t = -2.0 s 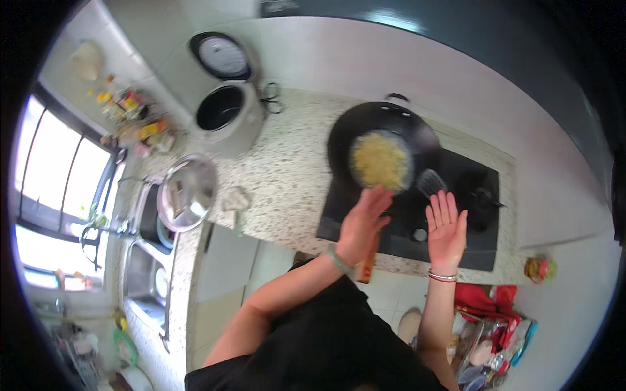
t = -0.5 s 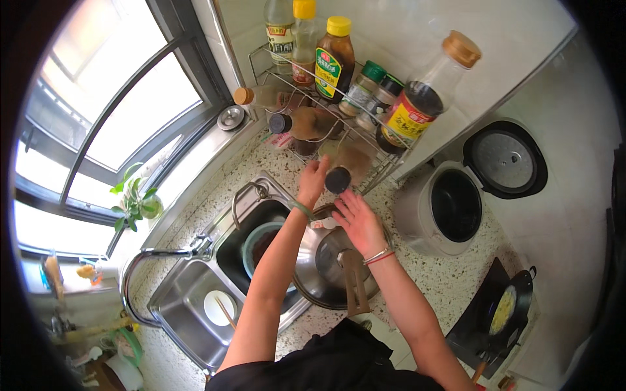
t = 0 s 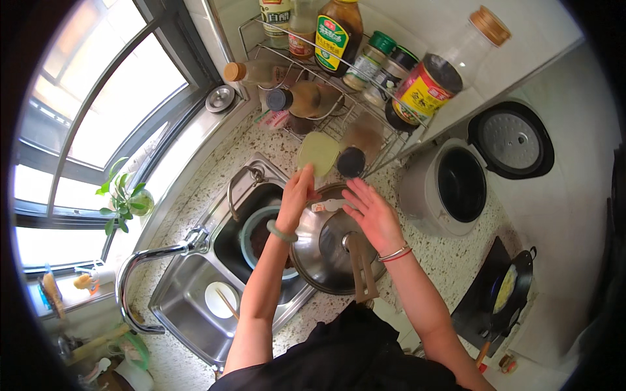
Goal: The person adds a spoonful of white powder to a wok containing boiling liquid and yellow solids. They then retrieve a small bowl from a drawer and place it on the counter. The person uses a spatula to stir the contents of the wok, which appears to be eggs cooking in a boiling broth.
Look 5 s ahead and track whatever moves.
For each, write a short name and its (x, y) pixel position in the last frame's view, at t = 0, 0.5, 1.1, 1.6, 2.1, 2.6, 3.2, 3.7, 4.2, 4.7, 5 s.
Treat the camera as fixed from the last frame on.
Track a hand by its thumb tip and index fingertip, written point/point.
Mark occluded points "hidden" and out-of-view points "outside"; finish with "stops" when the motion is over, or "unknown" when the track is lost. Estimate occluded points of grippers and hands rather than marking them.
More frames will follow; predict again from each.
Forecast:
seasoning container with green flip lid: (319, 154) (447, 283) (525, 347) (526, 359) (527, 356) (531, 351) (531, 343) stops
small white seasoning spoon: hidden (422, 255) (497, 328) (509, 343) (501, 338) (504, 331) (522, 314) (522, 309) (528, 300) (521, 308) (519, 309)
left hand: (309, 166)/(313, 186) (381, 281)/(383, 278) (467, 330)/(470, 327) (479, 344)/(481, 341) (482, 343)/(486, 338) (490, 337)/(489, 333) (491, 329)/(489, 327) stops
right hand: (373, 186)/(356, 180) (435, 264)/(436, 259) (493, 335)/(498, 334) (503, 350)/(508, 352) (499, 342)/(500, 343) (505, 340)/(504, 340) (521, 325)/(519, 324) (521, 317)/(520, 317) (527, 307)/(525, 308) (521, 316)/(520, 316) (520, 318)/(518, 318)

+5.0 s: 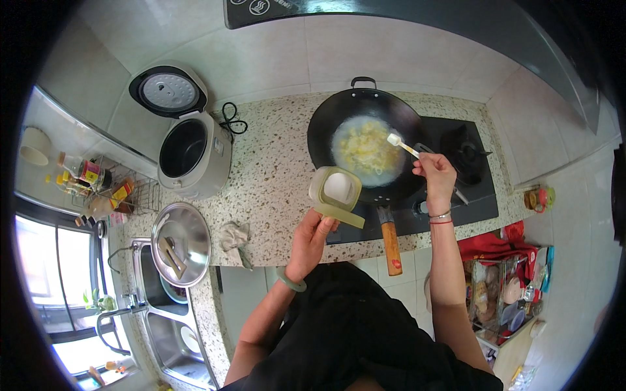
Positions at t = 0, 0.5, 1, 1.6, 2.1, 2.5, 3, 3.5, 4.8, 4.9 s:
seasoning container with green flip lid: (335, 189) (337, 189) (329, 189) (330, 186) (292, 202) (183, 219) (127, 230) (134, 208) stops
small white seasoning spoon: (405, 147) (396, 137) (396, 136) (384, 158) hidden hidden hidden hidden hidden hidden
left hand: (332, 218)/(336, 219) (332, 218)/(338, 217) (326, 217)/(332, 216) (327, 214)/(335, 210) (291, 224)/(301, 222) (188, 236)/(205, 238) (131, 241)/(144, 241) (134, 215)/(146, 217) (152, 275)/(158, 268) (155, 287)/(157, 279)
right hand: (423, 154)/(421, 156) (412, 144)/(411, 146) (411, 142)/(410, 145) (410, 166)/(408, 167) (326, 183)/(316, 178) (207, 198)/(210, 193) (138, 219)/(143, 225) (138, 206)/(144, 206) (146, 250)/(148, 252) (150, 267)/(152, 269)

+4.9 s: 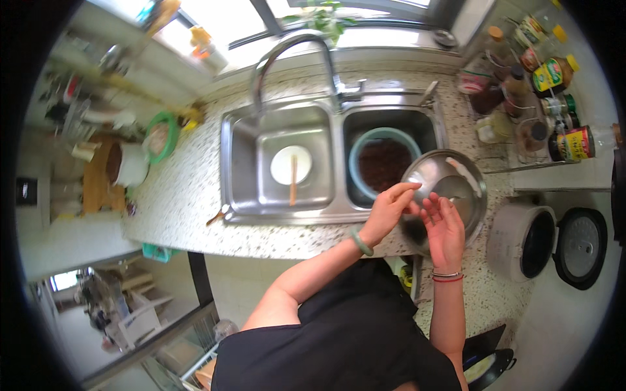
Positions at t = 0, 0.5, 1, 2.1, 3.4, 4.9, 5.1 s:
clear plastic bag of red dates: hidden (130, 209) (130, 209) (130, 209) (137, 246) outside outside
left hand: (411, 191)/(419, 190) (285, 234)/(288, 229) (220, 211)/(222, 206) (140, 219)/(138, 216) (145, 235)/(156, 228) outside outside
right hand: (447, 202)/(439, 196) (329, 254)/(323, 250) (278, 237)/(273, 236) (151, 213)/(154, 212) (157, 247)/(161, 245) outside outside

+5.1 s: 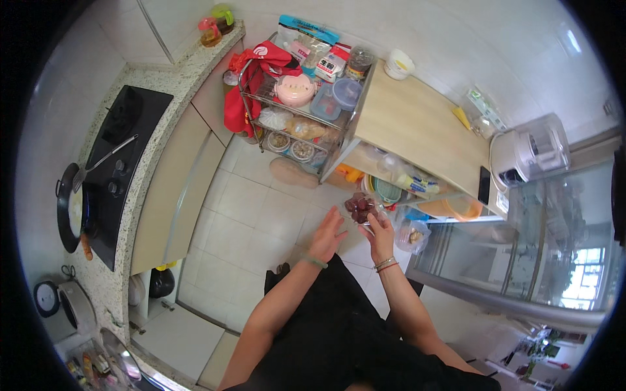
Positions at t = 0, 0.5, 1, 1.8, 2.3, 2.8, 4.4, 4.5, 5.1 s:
clear plastic bag of red dates: (361, 208) (359, 171) hidden hidden hidden hidden hidden hidden hidden
small white bowl with red rim: hidden hidden hidden hidden hidden hidden (192, 220) (191, 220) (172, 207)
left hand: (336, 212)/(335, 206) (355, 179)/(351, 179) (348, 175)/(347, 176) (170, 227)/(174, 219) (148, 233)/(153, 229) (151, 235)/(155, 232) (167, 240)/(172, 231) (166, 241)/(171, 232) (159, 238)/(167, 238)
right hand: (370, 215)/(371, 209) (362, 171)/(365, 168) (362, 166)/(362, 167) (189, 181)/(185, 192) (171, 173)/(163, 188) (172, 175)/(163, 189) (183, 224)/(190, 213) (182, 224)/(190, 213) (169, 194)/(177, 198)

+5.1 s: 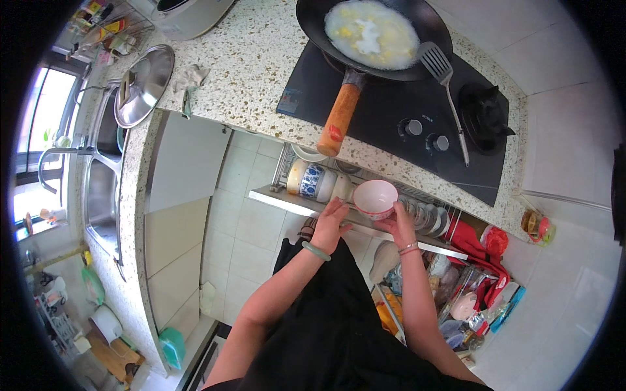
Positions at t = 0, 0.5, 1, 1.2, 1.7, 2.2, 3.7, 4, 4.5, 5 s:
beige dish rack drawer: (357, 219) (357, 219) (363, 214) (369, 205) (362, 174) hidden hidden hidden hidden hidden
small white bowl with red rim: (376, 198) (338, 232) (340, 234) (345, 219) (331, 201) (302, 187) (264, 68) (265, 79) (266, 66) (242, 43)
grey cleaning rag: (191, 81) (191, 81) (191, 81) (191, 81) (191, 81) (191, 81) (191, 81) (193, 83) (206, 91) (209, 76)
left hand: (344, 204)/(339, 197) (319, 238)/(323, 215) (322, 237)/(327, 213) (326, 223)/(330, 198) (317, 202)/(319, 184) (287, 189)/(291, 172) (232, 81)/(233, 69) (206, 98)/(201, 79) (201, 87)/(208, 86) (210, 96)/(209, 75)
right hand: (393, 202)/(385, 204) (365, 227)/(352, 231) (365, 227)/(365, 226) (372, 217)/(363, 209) (378, 191)/(374, 175) (382, 181)/(379, 169) (282, 87)/(287, 83) (285, 93)/(287, 94) (277, 94)/(279, 98) (231, 89)/(239, 85)

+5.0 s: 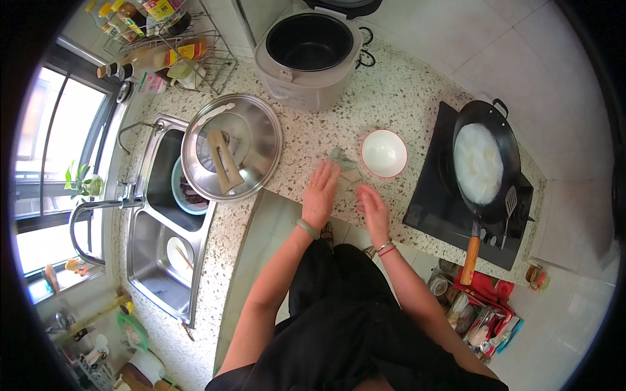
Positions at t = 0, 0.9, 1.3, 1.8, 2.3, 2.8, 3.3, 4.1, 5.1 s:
grey cleaning rag: (337, 169) (323, 128) (355, 179) (393, 205) (424, 182) (434, 202) (385, 222) (334, 172) (334, 172)
slotted metal spatula: (509, 214) (509, 214) (509, 214) (509, 214) (509, 214) (509, 214) (509, 214) (509, 214) (490, 196)
left hand: (331, 187)/(335, 166) (328, 162)/(321, 132) (351, 215)/(351, 189) (383, 217)/(384, 202) (415, 193)/(420, 176) (425, 228)/(434, 213) (367, 211)/(364, 205) (394, 217)/(395, 223) (465, 234)/(458, 225)
right hand: (364, 193)/(363, 182) (307, 151)/(321, 129) (339, 209)/(351, 187) (387, 217)/(388, 202) (416, 245)/(423, 230) (449, 239)/(448, 227) (414, 240)/(406, 228) (450, 238)/(438, 240) (490, 233)/(494, 227)

